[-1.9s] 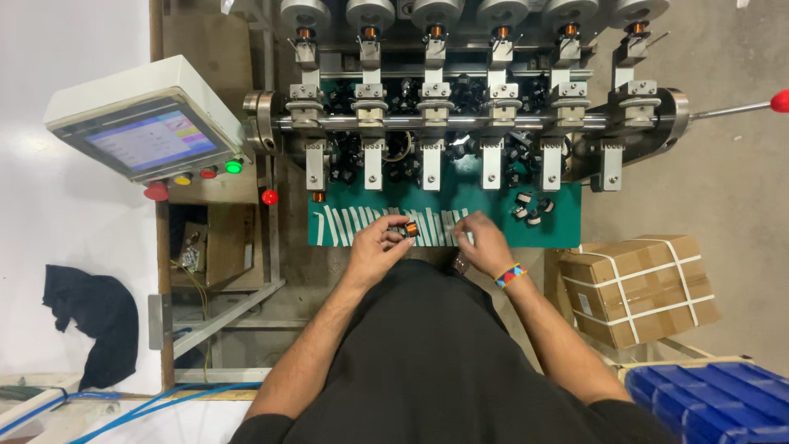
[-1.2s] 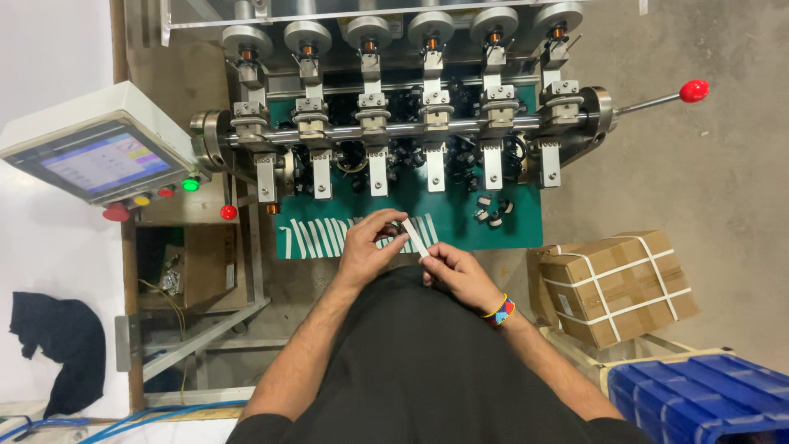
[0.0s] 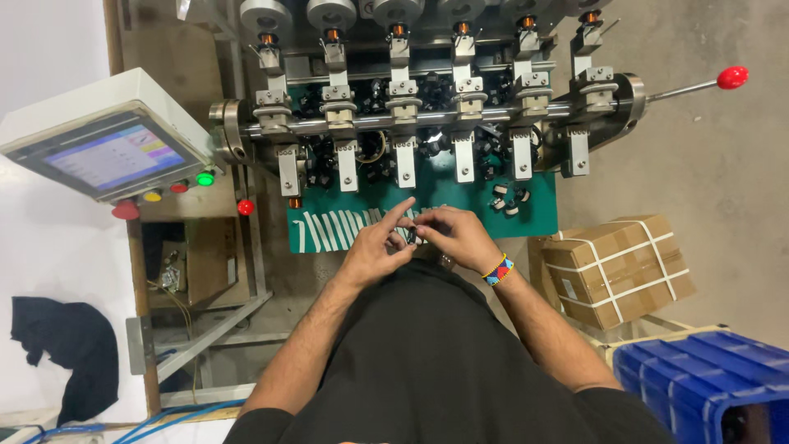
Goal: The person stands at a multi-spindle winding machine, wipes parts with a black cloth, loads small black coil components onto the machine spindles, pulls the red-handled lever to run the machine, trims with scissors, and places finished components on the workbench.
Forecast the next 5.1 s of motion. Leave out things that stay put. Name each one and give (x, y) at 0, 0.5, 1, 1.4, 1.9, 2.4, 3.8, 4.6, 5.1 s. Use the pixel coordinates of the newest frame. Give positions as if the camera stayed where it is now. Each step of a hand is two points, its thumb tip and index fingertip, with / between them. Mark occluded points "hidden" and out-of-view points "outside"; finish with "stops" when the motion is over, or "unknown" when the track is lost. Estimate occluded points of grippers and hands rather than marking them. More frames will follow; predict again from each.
copper-wound coil: (411, 231) (410, 226) (492, 230) (498, 220) (505, 209) stops
copper-wound coil: (295, 202) (295, 202) (295, 202) (295, 202) (293, 199) (335, 244) (419, 214) (390, 224) (398, 226)
white tape strip: hidden hidden hidden hidden hidden hidden (461, 213) (404, 254) (411, 233)
left hand: (410, 250)/(409, 201) (408, 236)/(411, 216) (368, 202)/(358, 205) (274, 186)/(273, 182) (306, 223)/(315, 224) (322, 257)/(323, 234) (420, 225)/(411, 207) (392, 241)/(388, 207) (401, 234)/(399, 210)
right hand: (422, 231)/(419, 221) (419, 240)/(416, 215) (489, 232)/(497, 227) (474, 213)/(483, 208) (299, 206)/(295, 209) (339, 230)/(349, 256) (444, 240)/(440, 236) (400, 240)/(401, 226) (422, 256)/(420, 258)

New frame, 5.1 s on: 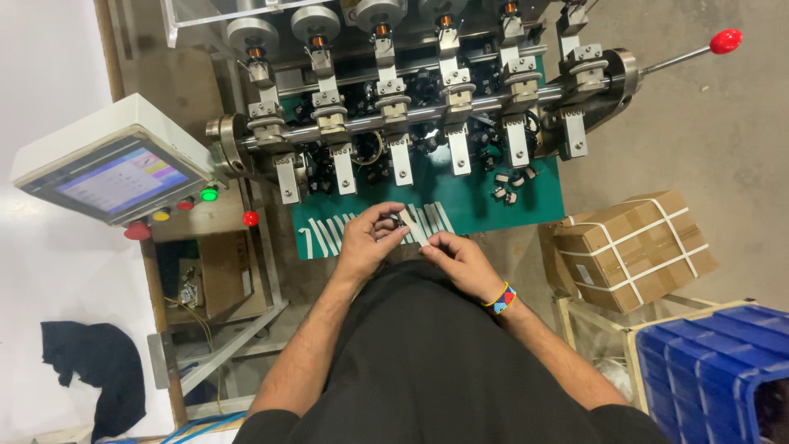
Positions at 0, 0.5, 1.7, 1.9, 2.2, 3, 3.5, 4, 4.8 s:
copper-wound coil: (401, 222) (447, 227) (491, 228) (502, 207) (488, 194) stops
white tape strip: (414, 228) (457, 225) (495, 227) hidden hidden hidden hidden hidden hidden
handful of black bobbins: hidden hidden hidden hidden hidden hidden hidden (388, 180) (402, 220)
left hand: (405, 230)/(401, 207) (431, 228)/(440, 219) (480, 225)/(464, 218) (465, 205)/(437, 177) (436, 179)/(406, 142) (417, 155)/(413, 137) (415, 152)/(414, 153) (392, 149)/(410, 152) (396, 192)/(416, 208)
right hand: (428, 250)/(426, 253) (465, 223)/(462, 217) (498, 237)/(506, 227) (501, 210)/(502, 200) (484, 241)/(483, 227) (497, 293)/(498, 298) (484, 307)/(487, 319) (479, 288)/(489, 295) (430, 209)/(438, 199)

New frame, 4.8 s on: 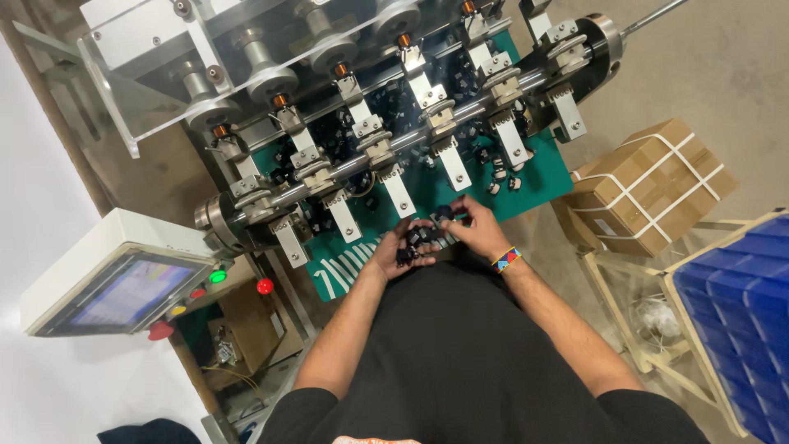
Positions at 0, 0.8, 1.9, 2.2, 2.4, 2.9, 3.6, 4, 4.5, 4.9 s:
handful of black bobbins: (419, 242) (491, 221) (468, 196) (462, 190) (501, 206) (480, 229) (468, 221) (488, 225) (428, 240) (444, 232)
black bobbin: (444, 216) (523, 198) (578, 142) (574, 143) (578, 138) stops
black bobbin: hidden hidden hidden hidden hidden hidden hidden (491, 209) (470, 187) (471, 188)
left hand: (405, 216)/(429, 225) (498, 196)/(501, 213) (454, 166)/(436, 157) (479, 181)/(465, 172) (518, 200)/(508, 184) (469, 207)/(475, 205) (486, 222)/(472, 202) (495, 222)/(492, 199) (443, 242)/(432, 229) (456, 235)/(441, 221)
right hand: (444, 224)/(449, 210) (517, 211)/(505, 190) (577, 146)/(567, 146) (571, 146)/(555, 154) (538, 188)/(521, 187) (527, 167)/(517, 165) (526, 163)/(514, 166) (484, 211)/(475, 209) (474, 187)/(464, 189) (464, 223)/(450, 224)

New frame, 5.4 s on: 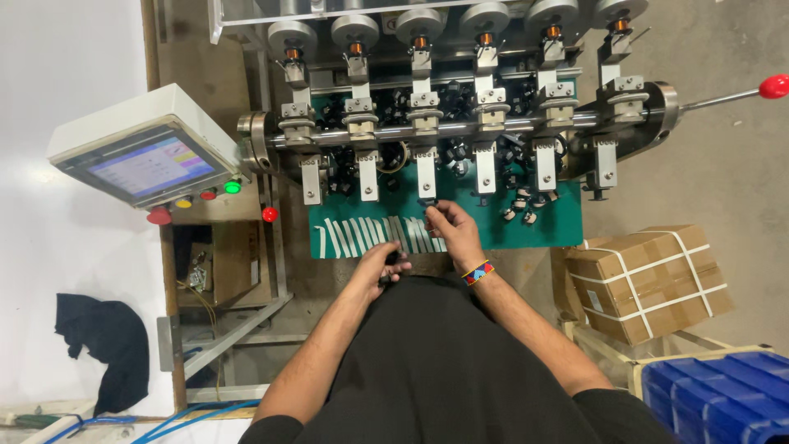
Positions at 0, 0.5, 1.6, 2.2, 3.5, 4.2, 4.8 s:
handful of black bobbins: (394, 260) (374, 240) (327, 239) hidden hidden hidden hidden
black bobbin: hidden hidden (332, 237) (326, 211) (311, 208) stops
left hand: (395, 242)/(399, 245) (385, 246)/(382, 228) (336, 247)/(331, 224) (310, 240)/(304, 230) (380, 267)/(376, 277) (405, 304)/(398, 315) (413, 273)/(402, 276)
right hand: (431, 212)/(429, 210) (425, 214)/(417, 215) (359, 231)/(356, 225) (329, 209)/(325, 213) (507, 187)/(547, 172) (522, 209)/(526, 192) (523, 214)/(526, 195)

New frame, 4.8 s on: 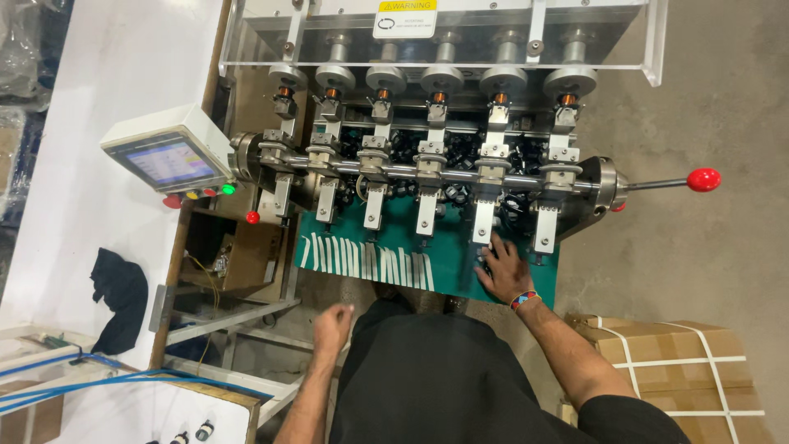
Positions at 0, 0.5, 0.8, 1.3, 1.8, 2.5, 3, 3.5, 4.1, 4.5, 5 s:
black cloth: (121, 294) (121, 294) (121, 294) (121, 294) (121, 294) (121, 294) (121, 294) (121, 294) (127, 290) (292, 291) (331, 293)
bunch of white-taped coils: (488, 255) (486, 251) (488, 250) (494, 247) (495, 253) (319, 305) (183, 429) (131, 439) stops
left hand: (354, 302)/(349, 302) (390, 105)/(370, 88) (389, 111)/(384, 115) (406, 117)/(400, 119) (352, 269)/(350, 266) (304, 387)/(304, 390) (263, 431)/(266, 429) (235, 404)/(243, 392) (144, 285)/(137, 282) (274, 311)/(248, 279) (301, 280)/(314, 273)
right hand: (478, 270)/(485, 252) (476, 273)/(482, 249) (476, 273)/(481, 246) (481, 263)/(482, 246) (484, 257)/(494, 239) (315, 315)/(308, 303) (195, 441)/(177, 442) (148, 416)/(122, 409) (326, 327)/(328, 310) (296, 288)/(293, 286) (318, 278)/(322, 293)

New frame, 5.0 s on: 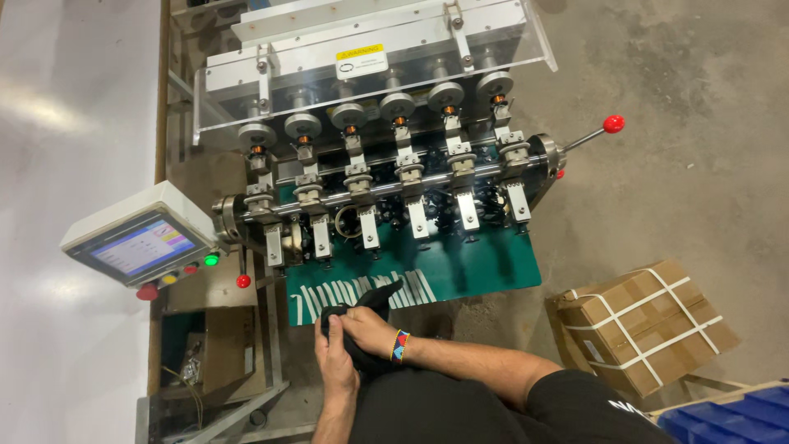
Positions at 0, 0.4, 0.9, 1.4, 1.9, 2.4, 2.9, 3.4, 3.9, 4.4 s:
black cloth: (355, 331) (370, 306) (427, 277) (517, 264) (519, 269) (408, 321) (373, 331) (93, 407) stops
roll of tape: (350, 222) (350, 222) (350, 222) (350, 222) (350, 222) (350, 222) (350, 222) (354, 222) (361, 269) (442, 318)
left hand: (330, 318)/(338, 309) (344, 297)/(359, 291) (424, 297)/(427, 279) (377, 331)/(373, 321) (348, 355)/(343, 349) (397, 310)/(385, 286) (347, 314)/(350, 300) (113, 389)/(78, 387) (327, 311)/(311, 288) (434, 322)/(425, 309)
right hand: (339, 318)/(345, 334) (375, 324)/(369, 309) (435, 275)/(442, 268) (503, 265)/(521, 250) (500, 266)/(502, 248) (405, 282)/(405, 283) (356, 320)/(353, 312) (355, 238)/(345, 217) (357, 285)/(358, 277) (442, 331)/(444, 323)

